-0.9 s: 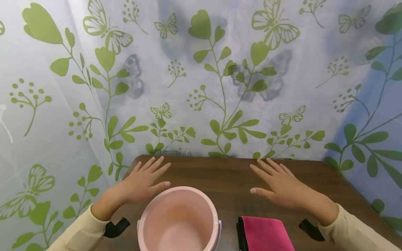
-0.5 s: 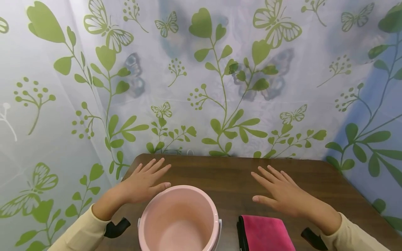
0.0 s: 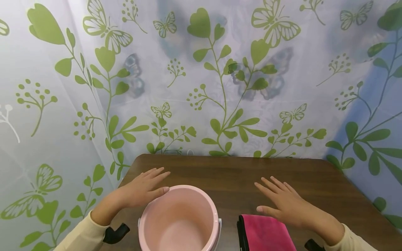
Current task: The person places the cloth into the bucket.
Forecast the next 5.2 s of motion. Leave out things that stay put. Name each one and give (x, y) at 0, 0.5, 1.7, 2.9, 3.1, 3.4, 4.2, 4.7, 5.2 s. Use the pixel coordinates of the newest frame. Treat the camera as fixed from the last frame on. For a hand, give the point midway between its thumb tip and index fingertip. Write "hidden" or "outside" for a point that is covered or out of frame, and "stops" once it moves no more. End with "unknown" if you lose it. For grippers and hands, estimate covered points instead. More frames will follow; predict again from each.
pink cloth with black trim: (266, 234) (266, 234) (266, 234) (262, 237) (261, 237) (260, 233) (259, 210) (254, 194) (248, 187)
left hand: (172, 181) (172, 182) (174, 189) stops
right hand: (259, 197) (262, 205) (275, 237) (272, 242) (272, 242) (273, 235) (271, 209) (267, 192) (263, 184)

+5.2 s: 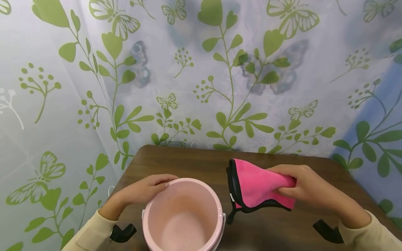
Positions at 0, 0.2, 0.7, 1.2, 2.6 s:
pink cloth with black trim: (258, 185) (252, 185) (231, 188) (210, 196) (189, 216)
right hand: (272, 183) (265, 181) (245, 181) (223, 186) (197, 205)

